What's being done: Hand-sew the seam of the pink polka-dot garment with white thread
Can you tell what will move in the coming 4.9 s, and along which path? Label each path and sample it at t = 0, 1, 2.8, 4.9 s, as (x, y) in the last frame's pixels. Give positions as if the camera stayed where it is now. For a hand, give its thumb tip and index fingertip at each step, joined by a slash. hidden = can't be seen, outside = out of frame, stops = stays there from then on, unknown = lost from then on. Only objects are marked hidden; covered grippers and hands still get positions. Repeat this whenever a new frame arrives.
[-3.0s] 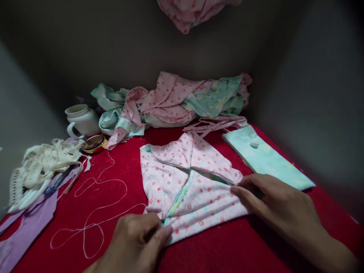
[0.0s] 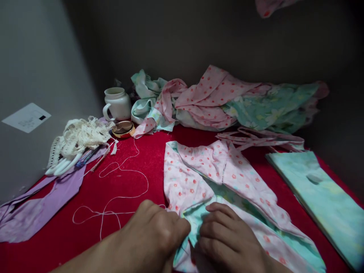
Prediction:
pink polka-dot garment with mint lining: (222, 193) (214, 205) hidden (217, 203)
right hand: (204, 242)/(198, 252) (213, 180)/(208, 181) (327, 236)/(284, 217) unknown

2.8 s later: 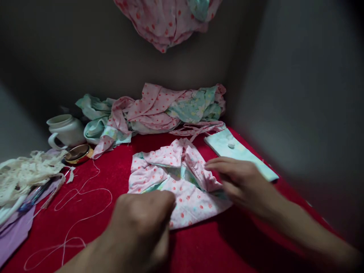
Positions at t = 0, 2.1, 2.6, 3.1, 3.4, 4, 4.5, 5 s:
pink polka-dot garment with mint lining: hidden (168, 187) (168, 187) (168, 187) (176, 183) (180, 177) (182, 181) (190, 179)
white sewing thread: (91, 212) (187, 136) (144, 62) (108, 161) (113, 161) stops
right hand: (217, 178)/(199, 177) (275, 109)/(282, 138) (180, 13)/(172, 40) (171, 132)/(169, 133) (211, 172)/(205, 174) (213, 178)/(210, 178) (217, 180)/(217, 182) (192, 158)/(185, 149)

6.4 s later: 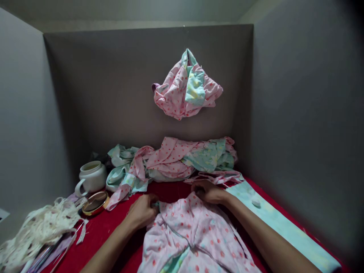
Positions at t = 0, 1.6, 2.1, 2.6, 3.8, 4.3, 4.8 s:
pink polka-dot garment with mint lining: (193, 243) (198, 272) (197, 270) (194, 265) stops
narrow white lace strip: hidden hidden hidden hidden (127, 199) (102, 216) outside
left hand: (161, 202)/(156, 206) (140, 219)/(142, 221) (146, 215)/(144, 222) (91, 219)/(82, 231) (57, 262)/outside (110, 254)/(129, 212) outside

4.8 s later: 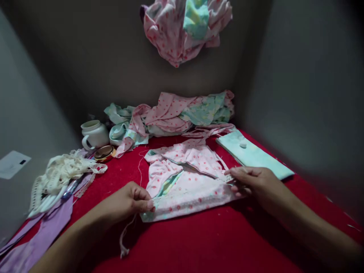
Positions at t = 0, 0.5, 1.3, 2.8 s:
narrow white lace strip: (188, 192) (192, 196) (183, 199) (180, 202)
left hand: (156, 207)/(150, 218) (163, 205)/(143, 212) (162, 208)/(145, 216) (163, 209)/(146, 216)
right hand: (228, 168)/(227, 179) (233, 180)/(236, 190) (204, 181)/(198, 182) (200, 195)/(195, 194)

